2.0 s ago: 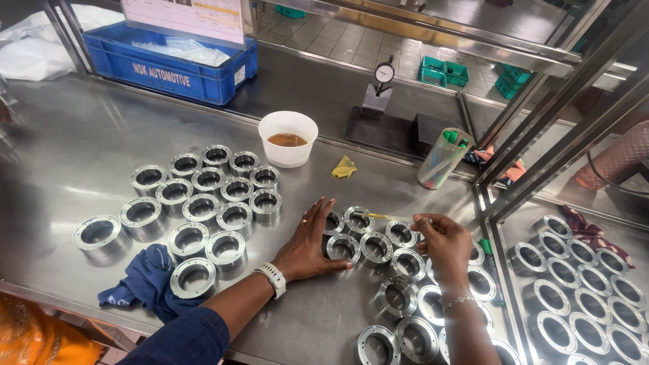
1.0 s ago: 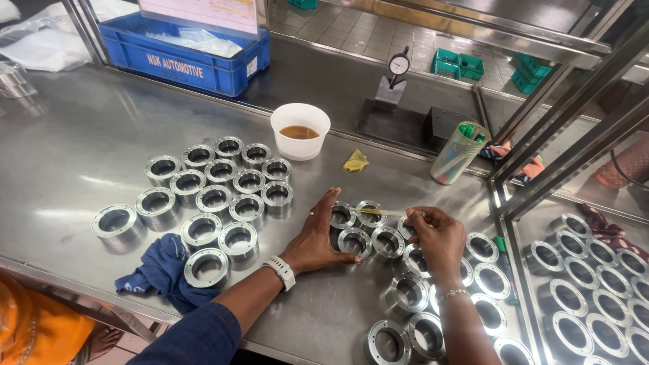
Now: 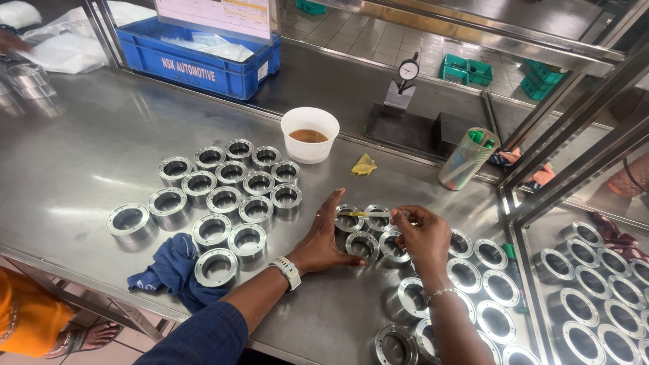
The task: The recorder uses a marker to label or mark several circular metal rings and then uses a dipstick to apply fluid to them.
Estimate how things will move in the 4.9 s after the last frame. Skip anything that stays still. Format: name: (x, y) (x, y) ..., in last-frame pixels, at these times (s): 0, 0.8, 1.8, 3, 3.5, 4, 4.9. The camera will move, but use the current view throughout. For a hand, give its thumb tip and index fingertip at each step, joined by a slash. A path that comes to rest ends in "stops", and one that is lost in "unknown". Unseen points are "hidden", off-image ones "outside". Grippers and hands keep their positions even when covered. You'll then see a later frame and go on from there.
thin plastic dropper dipstick: (372, 214) (389, 233) (393, 238) (399, 263) (401, 264) (397, 263) (503, 282)
machined steel ring: (394, 245) (394, 245) (394, 245) (394, 245) (394, 245) (394, 245) (396, 228)
left hand: (363, 267)/(339, 189) (363, 266)/(340, 190) (363, 264)/(340, 189) (363, 273)/(348, 194) (363, 274)/(350, 196) (363, 273)/(350, 196) (377, 258)/(389, 229)
right hand: (394, 211)/(397, 211) (415, 231)/(418, 230) (422, 240)/(425, 239) (429, 267)/(431, 262) (427, 267)/(430, 263) (425, 267)/(427, 262) (551, 305)/(546, 299)

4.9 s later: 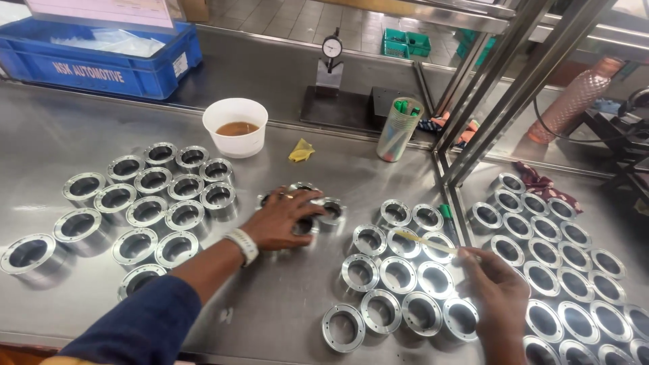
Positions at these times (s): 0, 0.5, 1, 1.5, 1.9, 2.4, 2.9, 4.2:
thin plastic dropper dipstick: (428, 242) (404, 238) (405, 239) (397, 250) (396, 250) (418, 257) (429, 241) (434, 260)
machined steel ring: (270, 202) (202, 195) stops
machined steel ring: (302, 192) (237, 185) stops
machined steel ring: (302, 227) (250, 230) (249, 230) (254, 228) stops
machined steel ring: (329, 210) (263, 201) stops
left hand: (313, 243)/(323, 212) (254, 252)/(259, 207) (256, 250)/(253, 205) (339, 259)/(335, 222) (351, 251)/(355, 221) (354, 248)/(372, 215) stops
right hand: (468, 255)/(465, 250) (431, 243)/(435, 241) (431, 243)/(433, 240) (423, 256)/(424, 250) (423, 257)/(426, 253) (448, 264)/(451, 262) (458, 253)/(460, 250) (463, 269)/(467, 267)

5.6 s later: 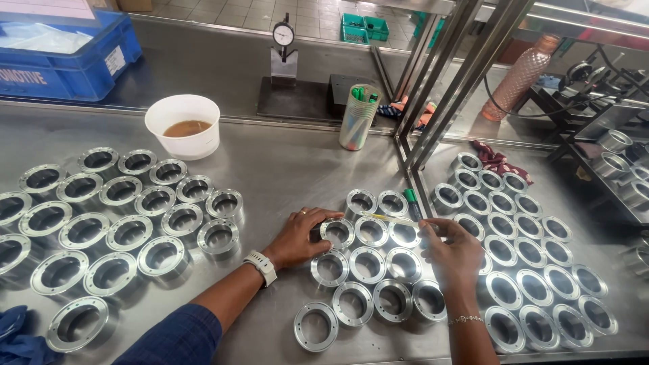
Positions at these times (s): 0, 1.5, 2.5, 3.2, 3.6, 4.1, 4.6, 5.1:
thin plastic dropper dipstick: (398, 220) (393, 198) (426, 203) (415, 212) (434, 216) (433, 220) (471, 228) (390, 231)
machined steel ring: (337, 232) (336, 233) (338, 233) (339, 233) (338, 234) (338, 235) (326, 235) (242, 239)
machined steel ring: (361, 202) (361, 202) (361, 202) (361, 202) (361, 202) (363, 203) (345, 192) hidden
machined steel ring: (392, 204) (392, 204) (392, 204) (392, 204) (392, 204) (392, 204) (379, 203) (288, 191)
machined steel ring: (371, 231) (371, 231) (371, 231) (371, 231) (371, 231) (371, 231) (363, 227) (282, 218)
left hand: (330, 249)/(341, 216) (327, 248)/(340, 215) (328, 248)/(342, 217) (329, 248)/(342, 216) (329, 248)/(342, 216) (357, 219)/(373, 195) (356, 228)/(376, 211) (272, 214)/(285, 184)
right hand: (423, 223)/(426, 222) (414, 199)/(416, 198) (451, 204)/(451, 206) (441, 214)/(443, 213) (459, 221)/(462, 221) (463, 224)/(467, 222) (505, 239)/(508, 239) (423, 236)/(423, 231)

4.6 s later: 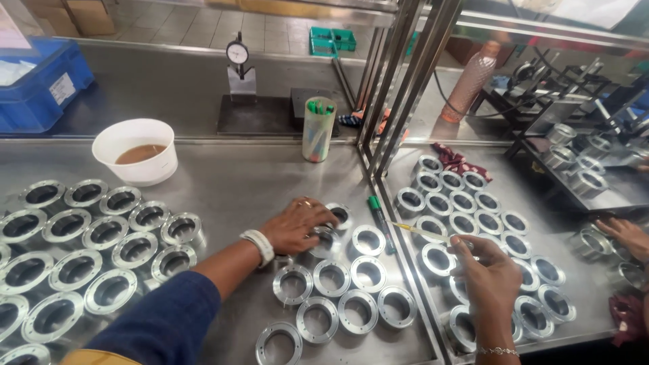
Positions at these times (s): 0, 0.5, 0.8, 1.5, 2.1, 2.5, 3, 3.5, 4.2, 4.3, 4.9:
thin plastic dropper dipstick: (424, 233) (346, 243) (289, 240) (316, 250) (281, 259) (262, 261) (361, 246) (390, 258) (387, 259) (388, 258) (400, 245)
machined steel ring: (285, 253) (195, 267) (195, 261) (189, 268) (195, 266) (191, 270) (186, 271) (157, 284) (152, 283) (143, 279) (143, 279)
machined steel ring: (302, 208) hidden hidden hidden hidden hidden hidden hidden hidden hidden (148, 232)
machined steel ring: (337, 215) (242, 212) (238, 210) (233, 210) (244, 215) (240, 218) (236, 213) (197, 213) (187, 212) stops
machined steel ring: (323, 241) (238, 241) (235, 241) (233, 239) (238, 244) (235, 246) (228, 241) (190, 246) (182, 246) stops
left hand: (316, 243)/(335, 224) (227, 237)/(239, 205) (215, 225)/(230, 198) (239, 247)/(246, 215) (224, 226)/(241, 209) (223, 228)/(239, 211) (225, 247)/(239, 221) (182, 249)/(193, 220) (174, 245)/(188, 217) (184, 243)/(196, 215) (281, 285)/(294, 258)
right hand: (455, 241)/(459, 240) (376, 246)/(378, 240) (312, 240)/(317, 236) (344, 258)/(348, 253) (309, 264)/(313, 257) (290, 261)/(298, 255) (390, 258)/(393, 252) (420, 266)/(422, 262) (416, 266)/(421, 263) (419, 263)/(422, 260) (426, 250)/(429, 249)

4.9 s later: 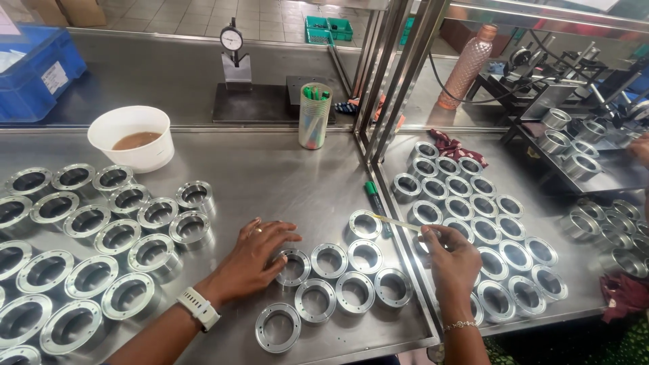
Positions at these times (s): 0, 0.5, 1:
thin plastic dropper dipstick: (400, 223) (385, 227) (318, 234)
machined steel ring: (291, 267) (288, 267) (291, 235)
left hand: (285, 262)/(297, 237) (285, 294)/(298, 244) (296, 258)/(285, 194)
right hand: (425, 227)/(428, 227) (412, 235)/(412, 233) (344, 236)/(347, 232)

